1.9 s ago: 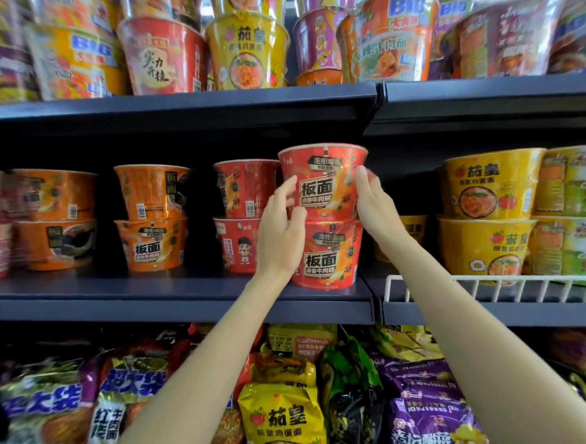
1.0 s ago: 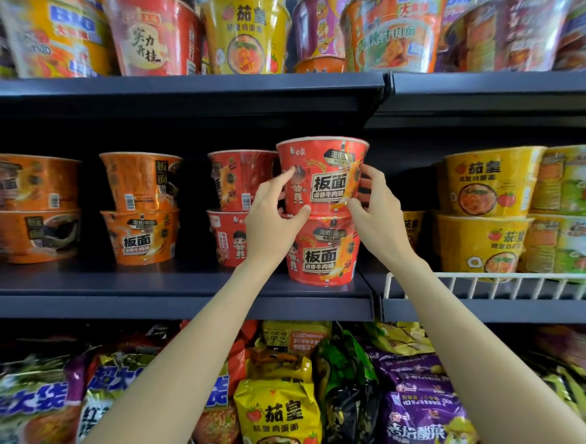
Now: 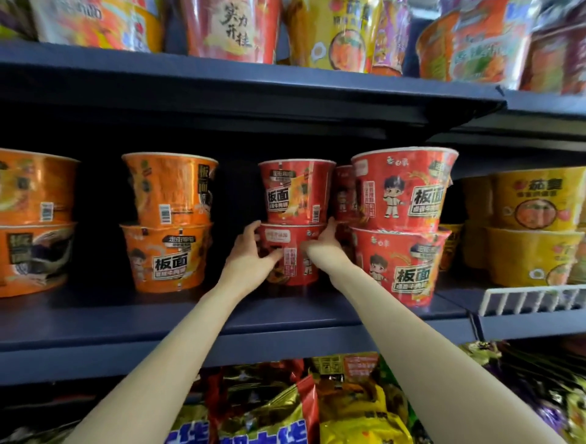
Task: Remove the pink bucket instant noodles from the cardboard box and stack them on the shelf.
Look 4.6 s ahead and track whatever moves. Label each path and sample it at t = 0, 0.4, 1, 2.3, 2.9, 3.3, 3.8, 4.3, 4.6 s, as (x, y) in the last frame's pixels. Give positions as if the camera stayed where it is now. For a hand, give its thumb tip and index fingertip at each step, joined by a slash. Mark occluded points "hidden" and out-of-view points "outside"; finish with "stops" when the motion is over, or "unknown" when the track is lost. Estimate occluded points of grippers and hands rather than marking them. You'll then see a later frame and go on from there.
red noodle bucket: (297, 191) (304, 186) (304, 186) (293, 187) (304, 184) (303, 184) (317, 187) stops
red noodle bucket: (293, 254) (299, 267) stops
left hand: (285, 247)/(261, 219) (253, 219)/(229, 215) (296, 254)/(256, 217) (246, 179)/(242, 164) (284, 210)/(256, 175) (280, 212)/(256, 179) (210, 209)/(206, 177) (129, 248)/(117, 210) (137, 245)/(127, 205)
right hand: (291, 232)/(327, 213) (318, 270)/(341, 219) (334, 275)/(340, 241) (325, 184)/(326, 180) (336, 196)/(345, 176) (322, 207)/(343, 179) (302, 216)/(305, 175) (173, 244)/(213, 208) (167, 258)/(191, 210)

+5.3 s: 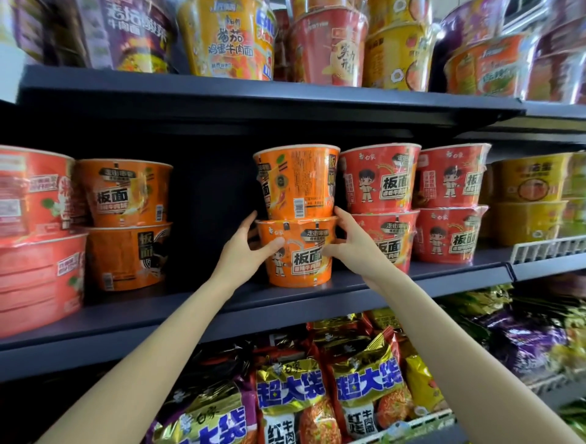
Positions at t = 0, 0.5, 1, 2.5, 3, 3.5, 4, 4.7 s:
orange noodle bucket: (125, 192) (125, 192) (125, 192) (144, 191) (140, 189) (163, 185) (165, 185) (187, 185)
orange noodle bucket: (128, 257) (128, 257) (128, 257) (139, 257) (135, 259) (164, 267) (164, 267) (185, 266)
left hand: (285, 237)/(255, 206) (255, 189)/(267, 193) (264, 186)/(269, 180) outside (49, 275)/(59, 250) (162, 259)/(86, 217) (132, 238)/(103, 219) (138, 231)/(163, 235)
right hand: (319, 250)/(331, 205) (305, 205)/(318, 174) (313, 198)/(315, 181) (127, 247)/(130, 221) (151, 227)/(152, 221) (200, 241)/(215, 209) (197, 260)/(214, 219) (201, 261)/(223, 230)

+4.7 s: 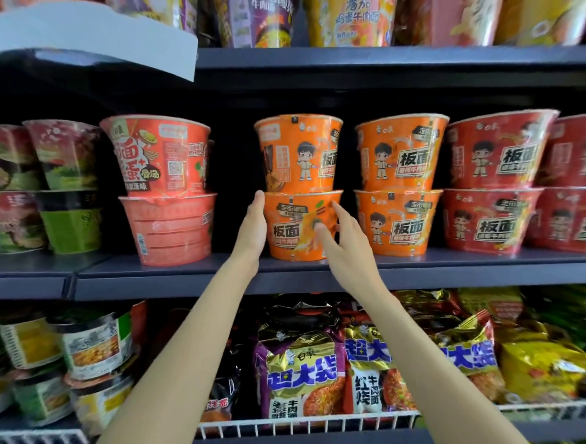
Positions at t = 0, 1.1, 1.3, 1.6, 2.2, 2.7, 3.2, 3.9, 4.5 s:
orange noodle bucket: (299, 154) (313, 155) (312, 156) (311, 152) (312, 154) (311, 154) (311, 155) (317, 155) (317, 155)
orange noodle bucket: (299, 225) (314, 222) stops
left hand: (262, 192)/(277, 197) (303, 157)/(285, 141) (309, 158)/(287, 144) (303, 152)/(283, 146) (305, 172)/(280, 148) (310, 177)/(277, 147) (311, 177)/(276, 147) (127, 218)/(123, 193) (124, 201)/(123, 192)
right hand: (317, 221)/(332, 196) (326, 162)/(343, 136) (327, 165)/(350, 146) (315, 185)/(324, 149) (322, 186)/(344, 148) (328, 196)/(346, 153) (328, 197)/(348, 154) (239, 222)/(222, 194) (156, 218)/(189, 180)

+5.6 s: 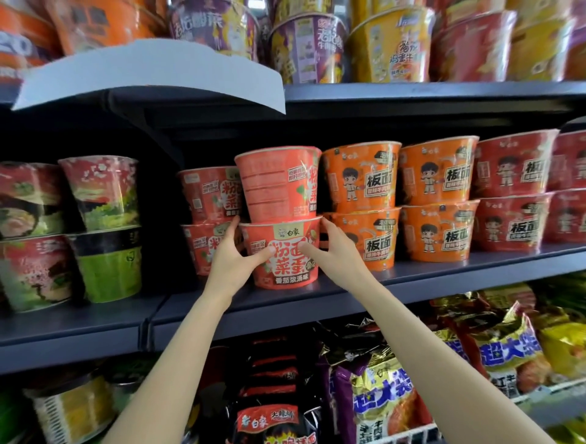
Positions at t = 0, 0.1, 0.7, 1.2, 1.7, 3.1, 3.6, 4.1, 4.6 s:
pink noodle bucket: (283, 254) (285, 252) (288, 251) (287, 251) (290, 250) (291, 252) (297, 250) stops
pink noodle bucket: (211, 194) (211, 194) (211, 194) (211, 194) (211, 194) (211, 194) (211, 194) (159, 193) (146, 196)
pink noodle bucket: (206, 247) (206, 247) (206, 247) (206, 247) (206, 247) (206, 247) (206, 247) (200, 252) (190, 259)
left hand: (276, 246)/(240, 212) (277, 245)/(241, 211) (274, 234)/(241, 202) (258, 196)/(243, 179) (286, 211)/(257, 186) (274, 203)/(258, 189) (201, 217)/(196, 201) (196, 229)/(198, 221) (175, 250)/(162, 224)
right hand: (296, 241)/(318, 212) (299, 241)/(318, 212) (324, 208)/(330, 186) (298, 216)/(317, 175) (301, 220)/(319, 178) (299, 224)/(318, 179) (230, 239)/(216, 228) (215, 246)/(217, 205) (202, 263)/(223, 226)

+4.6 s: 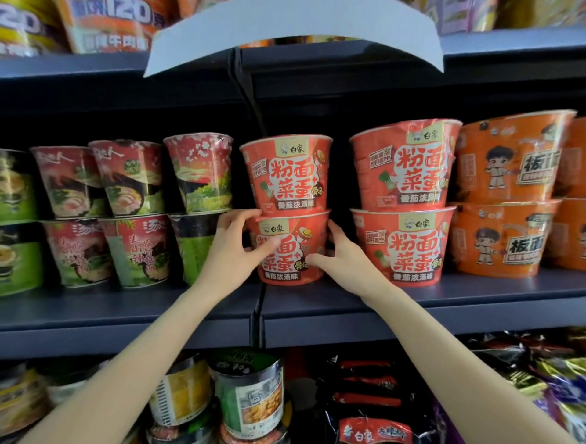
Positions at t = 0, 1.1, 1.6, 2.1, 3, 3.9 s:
pink noodle bucket: (287, 175) (299, 172) stops
pink noodle bucket: (289, 248) (300, 253) stops
green noodle cup with black rim: (196, 245) (196, 245) (196, 245) (196, 245) (196, 245) (215, 249)
left hand: (277, 238)/(261, 209) (269, 194)/(259, 169) (280, 200)/(258, 172) (279, 204)/(258, 183) (259, 223)/(254, 204) (190, 246)/(169, 199)
right hand: (305, 254)/(322, 214) (306, 214)/(330, 163) (312, 217)/(332, 172) (319, 226)/(337, 182) (337, 259)/(349, 214) (196, 247)/(233, 196)

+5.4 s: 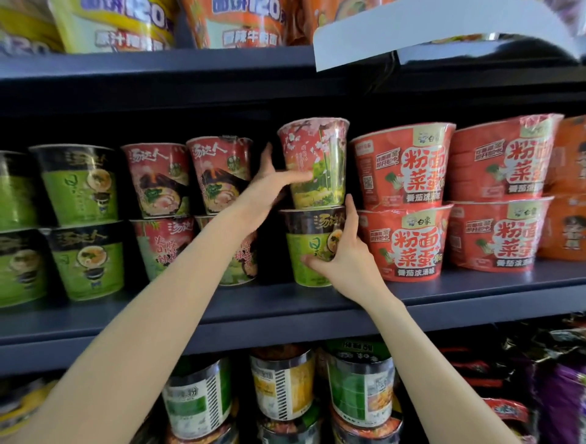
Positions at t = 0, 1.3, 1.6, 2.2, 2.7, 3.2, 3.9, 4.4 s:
left hand: (322, 179)/(277, 142) (317, 187)/(287, 159) (330, 184)/(290, 158) (326, 186)/(286, 159) (326, 185)/(282, 159) (206, 227)/(185, 202) (220, 225)/(208, 193) (211, 221)/(206, 186)
right hand: (300, 256)/(351, 191) (301, 255)/(351, 194) (301, 256)/(365, 199) (305, 252)/(359, 197) (299, 254)/(356, 198) (256, 255)/(255, 230) (214, 269)/(234, 211) (202, 259)/(258, 208)

